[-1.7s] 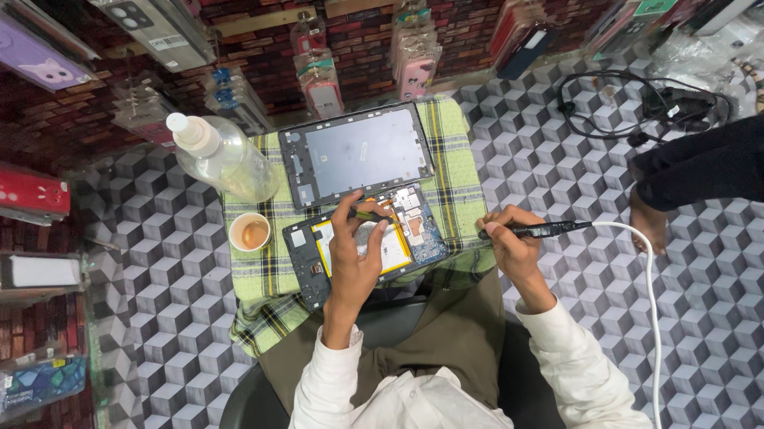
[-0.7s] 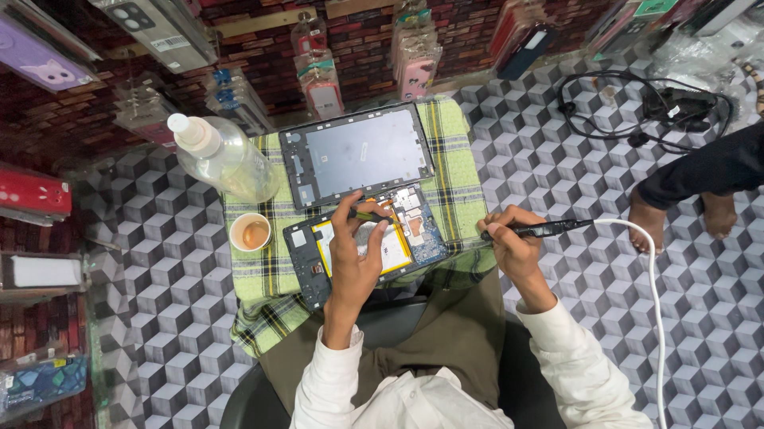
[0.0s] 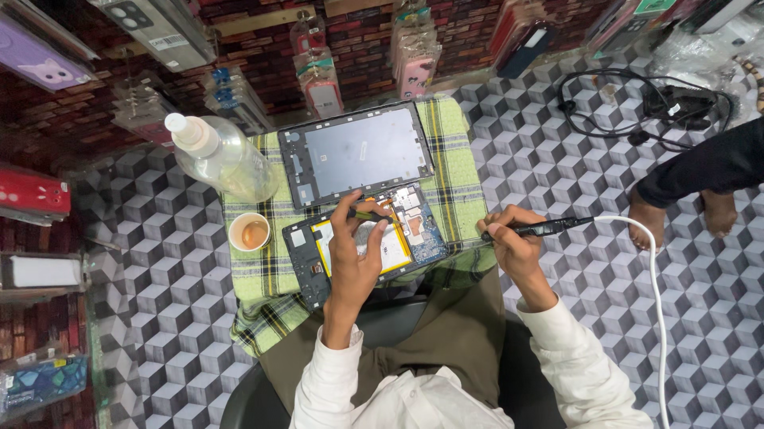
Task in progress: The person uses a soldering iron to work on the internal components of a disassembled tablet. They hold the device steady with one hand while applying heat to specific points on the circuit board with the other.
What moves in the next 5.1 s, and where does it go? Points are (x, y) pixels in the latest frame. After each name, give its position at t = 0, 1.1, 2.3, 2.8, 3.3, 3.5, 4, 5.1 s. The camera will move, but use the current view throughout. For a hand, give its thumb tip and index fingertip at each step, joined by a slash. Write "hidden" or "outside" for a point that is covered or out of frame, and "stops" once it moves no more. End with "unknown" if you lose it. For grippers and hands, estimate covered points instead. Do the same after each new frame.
black soldering iron with white cord: (534, 229) (534, 228) (530, 231) (527, 234) (522, 237) (521, 239) (522, 237) (513, 243)
right hand: (494, 227)/(505, 239) (494, 229)/(507, 241) (490, 233)/(500, 244) (486, 235)/(494, 245) (482, 238)/(490, 249) (481, 239)/(487, 249) (483, 238)/(487, 249) (472, 243)/(477, 251)

